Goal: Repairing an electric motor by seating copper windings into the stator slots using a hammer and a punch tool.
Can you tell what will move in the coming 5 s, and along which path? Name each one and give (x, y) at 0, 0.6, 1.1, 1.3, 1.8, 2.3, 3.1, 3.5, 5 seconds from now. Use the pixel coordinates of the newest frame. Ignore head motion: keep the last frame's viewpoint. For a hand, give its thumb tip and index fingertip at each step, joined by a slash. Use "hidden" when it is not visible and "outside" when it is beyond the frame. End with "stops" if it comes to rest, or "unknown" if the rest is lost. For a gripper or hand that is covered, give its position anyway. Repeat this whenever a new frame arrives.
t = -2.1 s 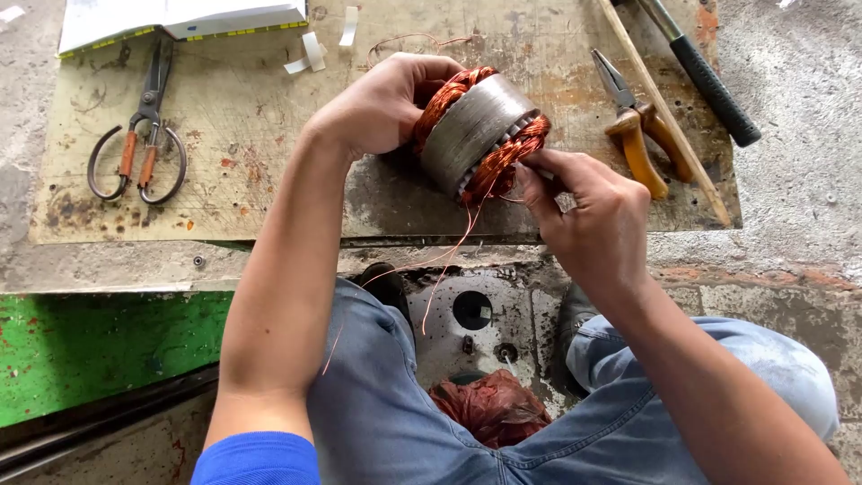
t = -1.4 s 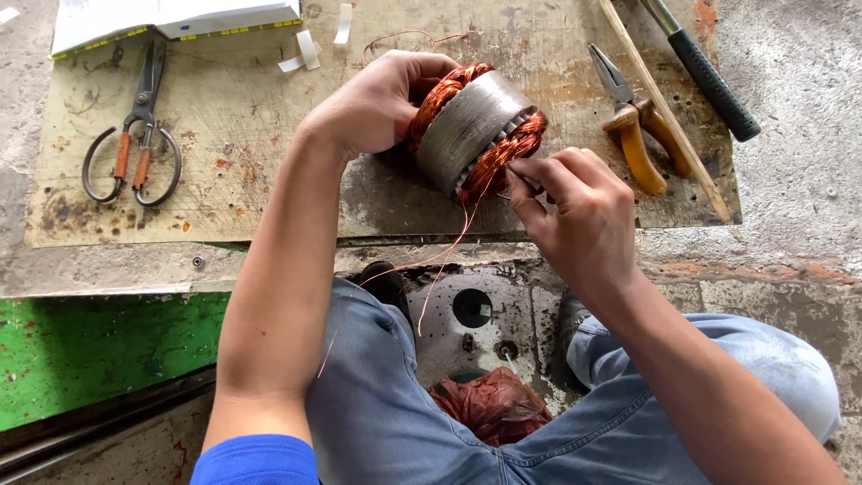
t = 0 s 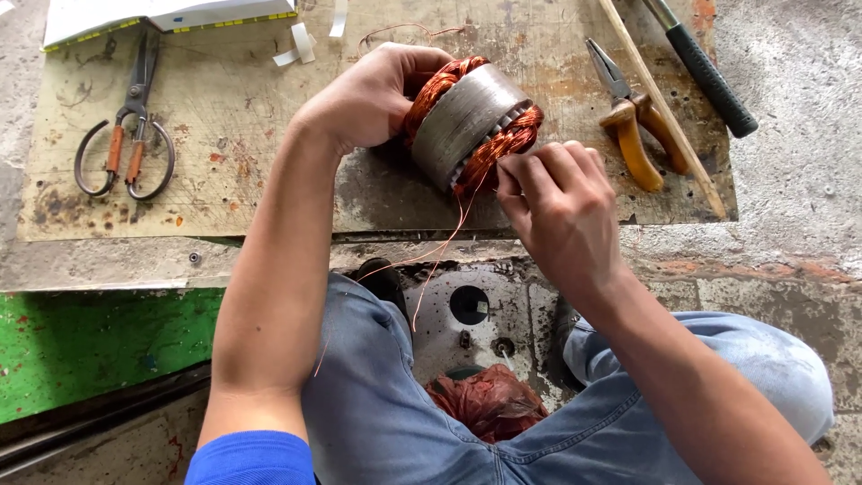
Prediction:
motor stator with copper windings: (473, 127) (472, 128) (473, 129) (472, 127) (474, 128) (475, 128) (480, 150) (468, 151) (458, 144)
left hand: (459, 129)/(478, 91) (459, 133)/(482, 90) (458, 134)/(480, 93) (456, 128)/(478, 92) (465, 128)/(482, 95) (465, 130)/(484, 99) (486, 118)/(507, 85) (460, 126)/(487, 88) (456, 102)/(476, 95)
right hand: (500, 176)/(510, 160) (513, 201)/(507, 161) (519, 154)/(491, 149) (512, 153)/(546, 135) (518, 191)/(508, 166) (533, 205)/(499, 156) (534, 174)/(525, 115) (528, 174)/(516, 100) (497, 213)/(456, 197)

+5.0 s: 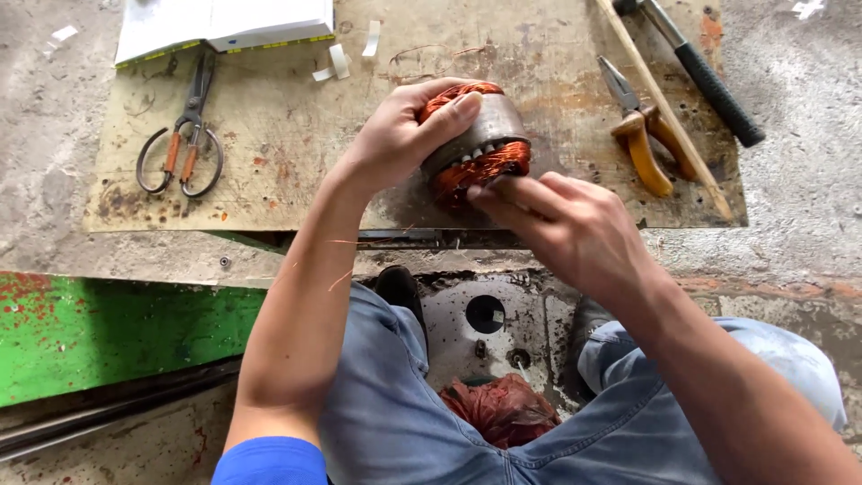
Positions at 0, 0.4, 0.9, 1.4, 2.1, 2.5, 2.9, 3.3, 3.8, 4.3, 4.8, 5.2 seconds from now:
small hammer with black grip: (692, 61) (692, 61) (692, 61) (692, 61) (691, 47) (649, 214) (532, 249) (535, 247) (528, 250) (694, 102) (656, 75) (670, 81)
long wooden stick: (655, 93) (655, 93) (655, 93) (643, 81) (563, 84) stops
left hand: (475, 107)/(493, 103) (472, 110)/(494, 103) (476, 106)/(494, 103) (421, 51)/(467, 73) (447, 136)/(472, 113) (443, 138)/(468, 113) (449, 130)/(465, 124) (453, 138)/(471, 123) (445, 135)/(462, 124) (446, 86)/(455, 81) (441, 99)/(454, 33) (476, 143)/(522, 93)
right hand: (510, 210)/(473, 193) (490, 197)/(469, 194) (485, 189)/(463, 191) (596, 141)/(575, 150) (693, 73)/(714, 50) (629, 256)/(609, 254) (543, 285)/(542, 244) (556, 277)/(542, 247) (548, 288)/(534, 251) (696, 131)/(709, 90) (647, 86)/(654, 61) (527, 327)/(505, 238)

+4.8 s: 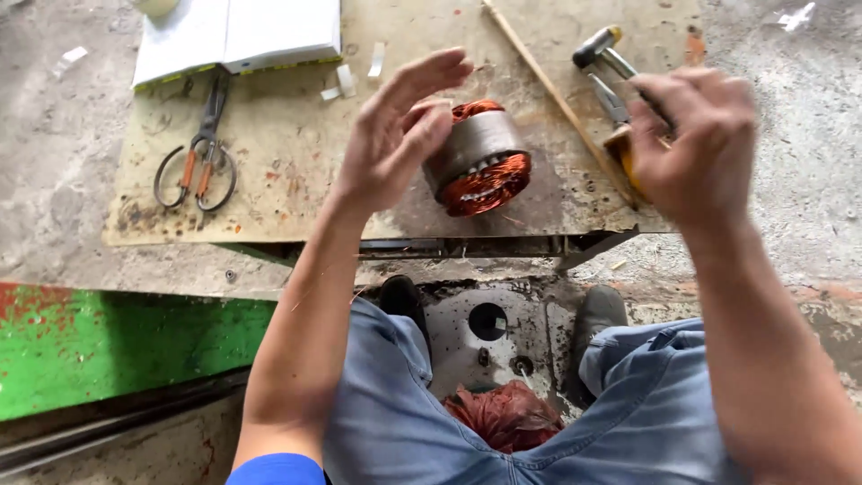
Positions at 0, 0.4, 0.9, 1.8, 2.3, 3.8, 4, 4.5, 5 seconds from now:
small hammer with black grip: (642, 92) (655, 97) (655, 97) (655, 97) (655, 97) (655, 97) (655, 97) (654, 89) (552, 264)
left hand: (447, 118)/(457, 59) (479, 157)/(520, 112) (492, 117)/(454, 66) (474, 115)/(459, 137) (443, 132)/(417, 168) (455, 126)/(427, 177) (459, 130)/(428, 170) (440, 153)/(454, 106) (438, 159)/(418, 165)
right hand: (635, 102)/(640, 80) (530, 330)/(507, 246) (537, 248)/(514, 256) (466, 271)/(481, 269) (455, 276)/(474, 275) (487, 204)/(476, 211) (486, 209)/(472, 209) (658, 100)/(675, 83) (573, 288)/(559, 263)

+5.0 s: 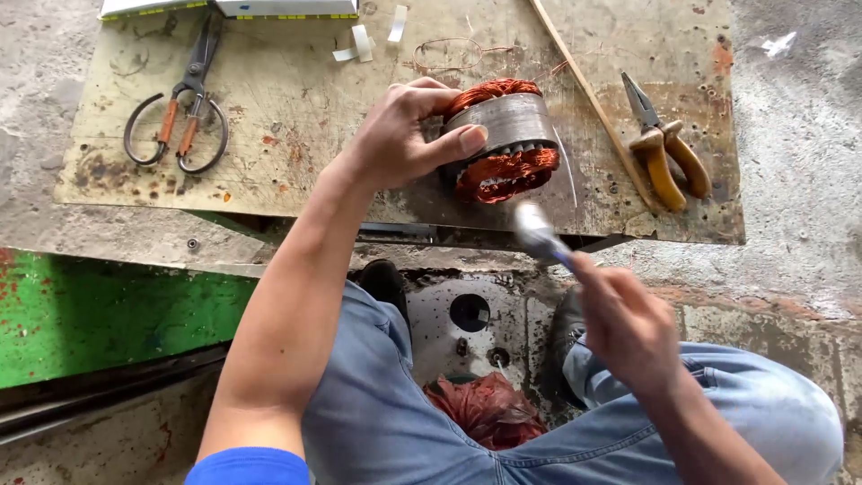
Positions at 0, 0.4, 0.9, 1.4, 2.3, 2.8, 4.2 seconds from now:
small hammer with black grip: (574, 263) (568, 257) (538, 247) (569, 243) (712, 115) stops
left hand: (479, 139)/(444, 144) (477, 143)/(449, 150) (485, 139)/(441, 152) (478, 141)/(467, 146) (467, 157)/(523, 160) (518, 157)/(530, 13) (503, 97)/(525, 51)
right hand: (589, 289)/(582, 262) (583, 287)/(579, 251) (557, 277)/(538, 242) (581, 271)/(578, 235) (703, 132)/(723, 95) (569, 252)/(590, 271) (733, 99)/(740, 85)

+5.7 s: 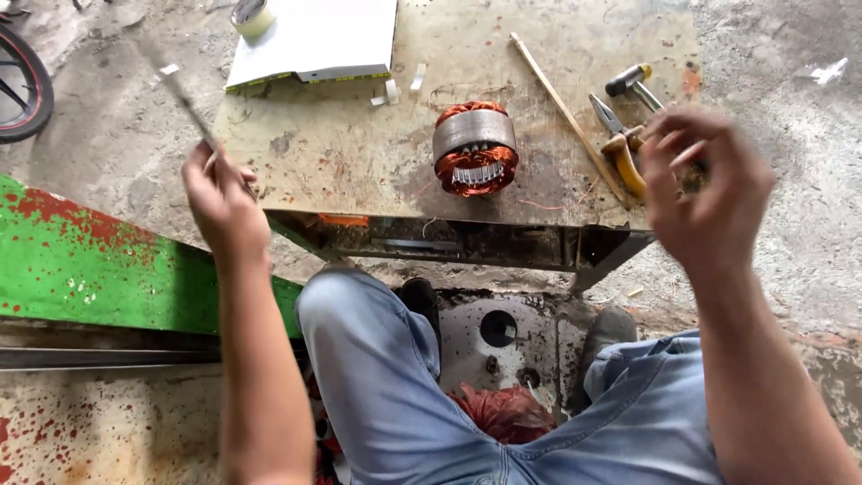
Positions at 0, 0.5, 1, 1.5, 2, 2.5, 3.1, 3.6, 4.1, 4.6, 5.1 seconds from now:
scissors with orange-wrapped loop handles: (205, 135) (672, 208) (589, 250) (565, 280) (533, 289) (511, 299) (507, 289) (538, 307) stops
thin white insulation strip: (687, 155) (539, 210) (451, 243) (448, 262) (444, 280) (440, 299) (443, 285) (478, 319) (475, 316) (473, 312) (470, 308)
left hand: (219, 159)/(219, 143) (482, 261)/(469, 245) (447, 245)/(454, 246) (466, 298)/(476, 290) (465, 308)/(475, 307) (445, 308)/(452, 302) (449, 294)/(458, 290) (474, 334)/(482, 325) (477, 340)/(480, 335) (471, 328)/(473, 322) (468, 320)/(470, 311)
right hand: (655, 137)/(658, 125) (610, 212)/(601, 208) (570, 246)/(561, 245) (562, 306)/(570, 283) (528, 319)/(559, 303) (517, 331)/(527, 308) (514, 326)/(523, 293) (547, 334)/(571, 317) (544, 347)/(579, 316) (543, 346)/(574, 314) (548, 334)/(553, 318)

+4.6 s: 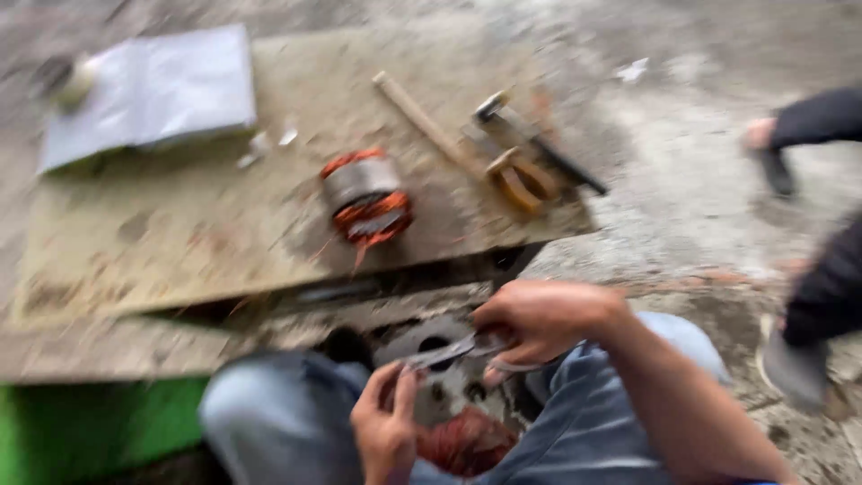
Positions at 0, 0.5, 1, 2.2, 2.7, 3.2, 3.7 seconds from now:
scissors with orange-wrapped loop handles: (474, 345) (469, 340) (592, 149) (532, 95) stops
left hand: (408, 375)/(409, 367) (404, 373)/(403, 362) (460, 405)/(462, 400) (347, 163)/(344, 137) (358, 129)/(374, 122) (346, 152)/(360, 137) (341, 152)/(352, 132)
right hand: (484, 381)/(504, 338) (486, 363)/(486, 345) (563, 174)/(539, 186) (423, 306)/(410, 296) (439, 212)/(438, 190) (408, 206)/(398, 168) (398, 218)/(391, 172)

